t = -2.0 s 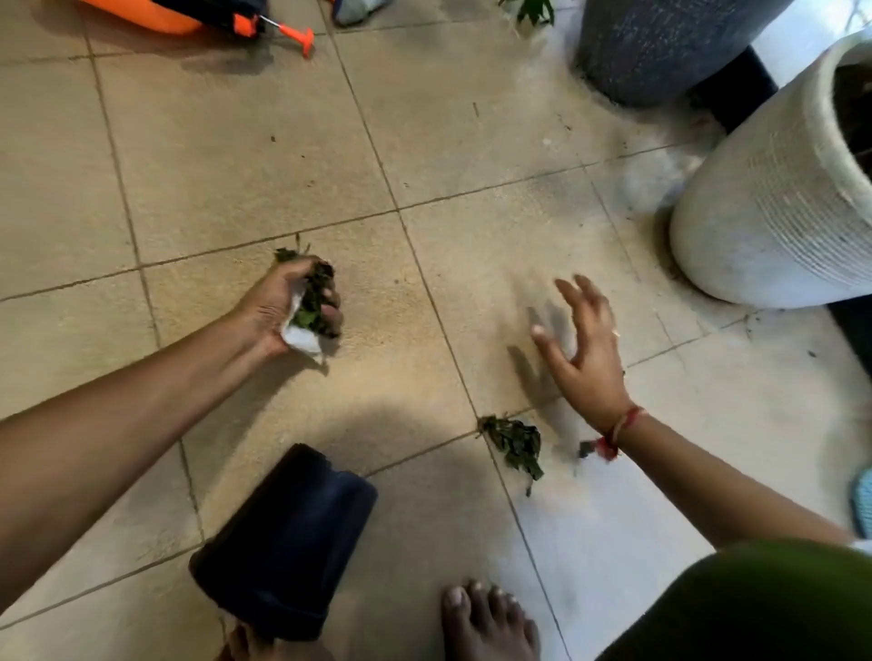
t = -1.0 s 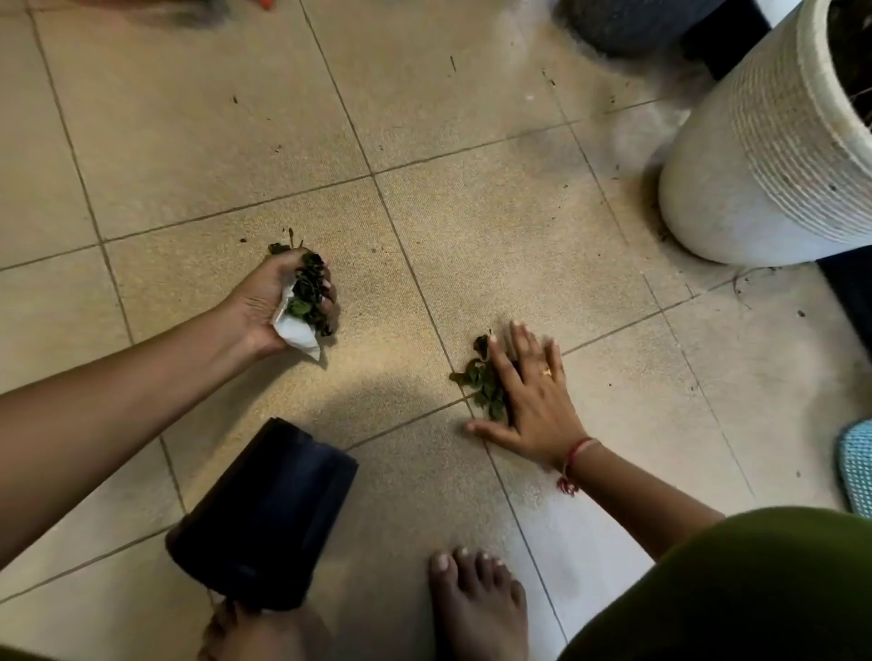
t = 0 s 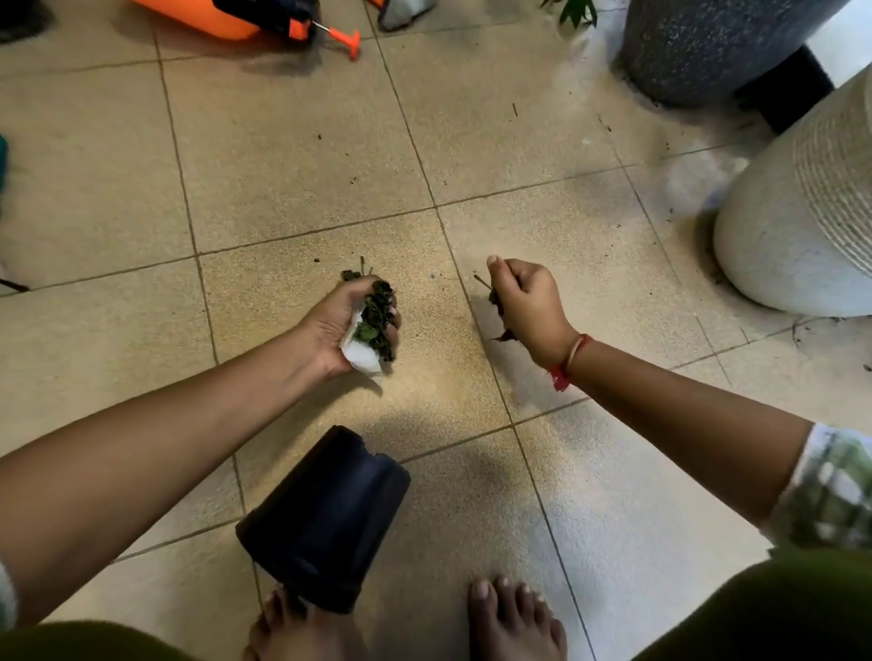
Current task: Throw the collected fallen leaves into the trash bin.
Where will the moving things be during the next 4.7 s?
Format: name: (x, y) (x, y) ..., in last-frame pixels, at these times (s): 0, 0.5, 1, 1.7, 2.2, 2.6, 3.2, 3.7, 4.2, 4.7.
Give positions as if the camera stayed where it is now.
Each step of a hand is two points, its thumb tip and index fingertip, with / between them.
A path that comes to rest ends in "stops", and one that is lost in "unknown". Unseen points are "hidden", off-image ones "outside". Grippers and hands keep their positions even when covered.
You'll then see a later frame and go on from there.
bunch of leaves with white paper: (371, 324) (403, 304) (402, 291) (351, 256) (285, 213) (244, 272) (211, 327) hidden hidden hidden
small clump of green leaves: (497, 303) (414, 223) hidden hidden hidden hidden hidden hidden hidden hidden
left hand: (394, 293)/(385, 302) (403, 259)/(416, 264) (391, 199)/(432, 216) (352, 182)/(383, 204) (278, 146)/(280, 164) (222, 209)/(214, 218) outside unknown
right hand: (490, 257)/(493, 297) (411, 181)/(422, 212) (384, 189)/(390, 231) (328, 191)/(370, 125) (287, 120)/(296, 173) (375, 287)/(373, 287) outside unknown

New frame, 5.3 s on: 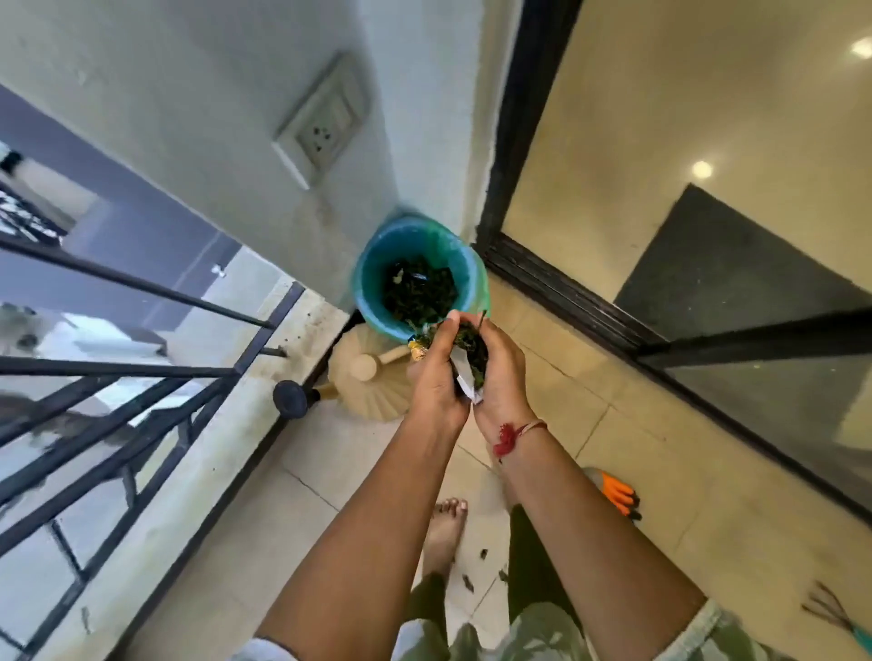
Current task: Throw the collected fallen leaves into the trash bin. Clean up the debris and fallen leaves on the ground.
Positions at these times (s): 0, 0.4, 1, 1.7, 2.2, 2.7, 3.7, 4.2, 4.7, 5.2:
bunch of leaves with white paper: (465, 354) (438, 305) (422, 299) (422, 299) (422, 299) hidden hidden hidden hidden hidden
black plastic pot: (641, 636) (641, 636) (641, 636) (641, 636) (641, 636) (641, 636) (641, 636) (652, 648) outside outside
orange and grey gardening glove: (614, 492) (614, 492) (614, 492) (614, 492) (614, 492) (614, 492) (614, 492) (614, 492) (611, 486) (633, 467)
left hand: (463, 320)/(473, 317) (411, 264)/(435, 273) (359, 274)/(389, 287) (491, 389)/(502, 389) (615, 509)/(627, 516) (694, 641)/(693, 639) unknown
right hand: (472, 323)/(453, 321) (443, 267)/(430, 270) (461, 261)/(448, 267) (547, 388)/(539, 385) (701, 569)/(703, 571) outside outside (648, 637)/outside outside (580, 568)/(605, 566)

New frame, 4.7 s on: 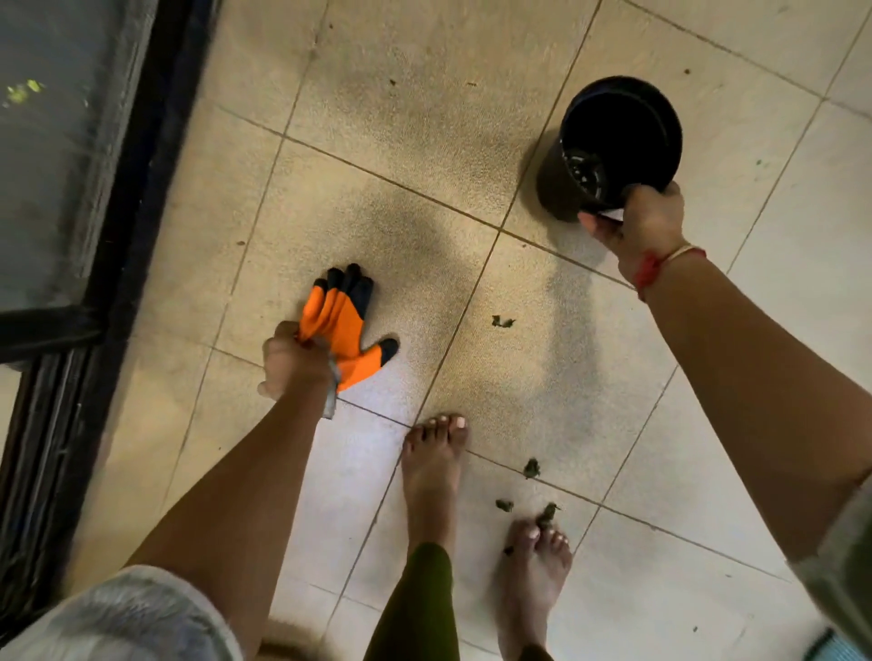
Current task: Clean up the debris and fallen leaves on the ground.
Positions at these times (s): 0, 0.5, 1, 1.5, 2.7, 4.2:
black plastic pot: (613, 147) (572, 162) stops
orange and grey gardening glove: (339, 334) (289, 304) (306, 308) stops
left hand: (317, 338)/(308, 327) (413, 403)/(429, 403) (503, 362)/(505, 359) (578, 409)/(598, 409) (589, 455)/(619, 463) (624, 371)/(630, 384)
right hand: (620, 191)/(632, 169) (490, 358)/(479, 313) (563, 363)/(553, 358) (609, 454)/(589, 437) (589, 600)/(629, 567) (600, 345)/(594, 357)

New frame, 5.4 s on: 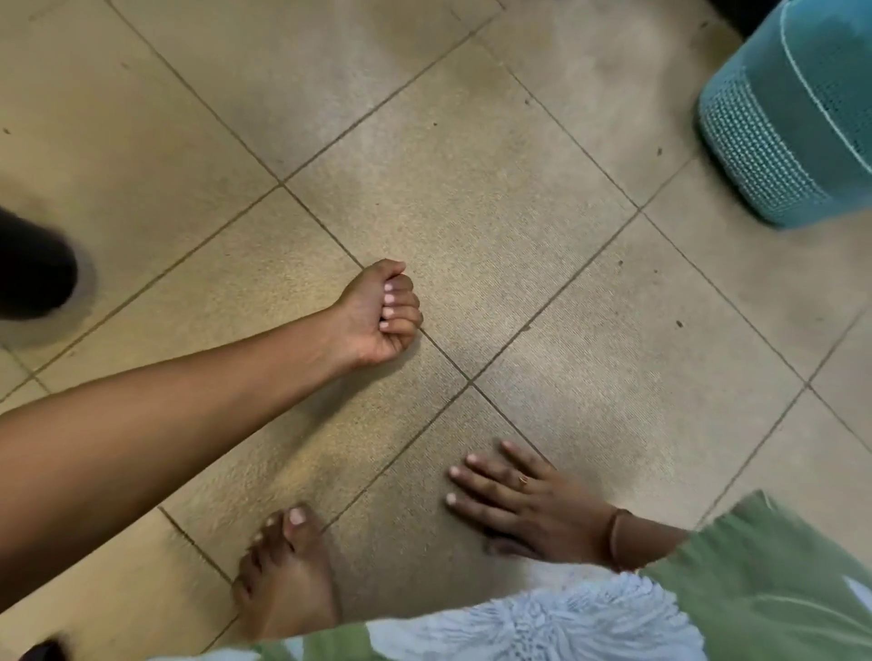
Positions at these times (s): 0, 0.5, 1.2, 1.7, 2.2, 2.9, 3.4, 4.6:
handful of dark leaf scraps: hidden (360, 321) (442, 354) hidden hidden (434, 279) hidden (397, 127)
left hand: (409, 272)/(383, 290) (382, 288)/(361, 302) (482, 334)/(490, 336) (480, 288)/(463, 304) (444, 279)/(424, 294) (445, 242)/(446, 250) (460, 177)/(458, 179) (403, 61)/(404, 64)
right hand: (486, 538)/(452, 490) (521, 460)/(483, 452) (461, 347)/(462, 340) (655, 383)/(717, 361) (586, 269)/(600, 225) (471, 248)/(465, 242) (454, 173)/(445, 169) outside

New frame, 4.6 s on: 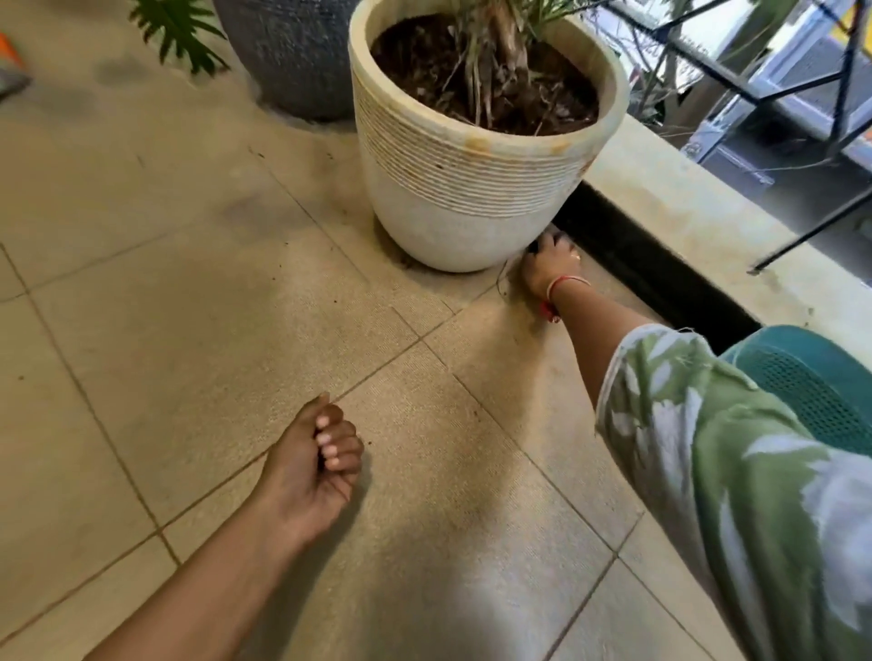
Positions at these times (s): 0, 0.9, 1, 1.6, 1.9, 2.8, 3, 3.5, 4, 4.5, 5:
handful of dark leaf scraps: (320, 452) (354, 444) (357, 449) (379, 492) (367, 548) (354, 538) (354, 544) hidden hidden hidden hidden
left hand: (331, 392)/(319, 422) (356, 390)/(353, 423) (355, 396)/(355, 427) (368, 454)/(383, 469) (380, 480)/(391, 510) (343, 489)/(341, 522) (338, 497)/(346, 524) (337, 511)/(327, 577) (333, 500)/(317, 547) (328, 498)/(315, 550) (326, 490)/(334, 529)
right hand: (532, 250)/(548, 227) (443, 373)/(437, 338) (453, 389)/(440, 354) (406, 478)/(402, 476) (375, 545)/(359, 522) (436, 479)/(446, 491) (422, 493)/(426, 509) (373, 598)/(390, 613) (497, 436)/(509, 399) (457, 494)/(451, 491) (340, 534)/(332, 534)

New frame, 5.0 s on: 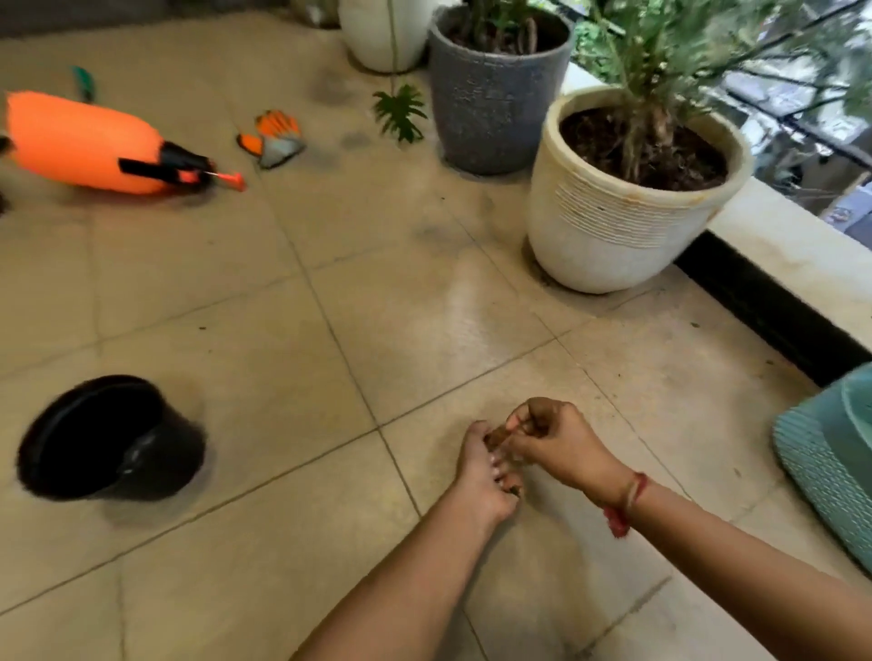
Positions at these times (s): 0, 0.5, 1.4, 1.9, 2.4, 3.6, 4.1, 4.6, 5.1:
left hand: (494, 421)/(506, 440) (424, 328)/(421, 326) unknown
right hand: (508, 446)/(508, 439) (421, 339)/(410, 339) unknown

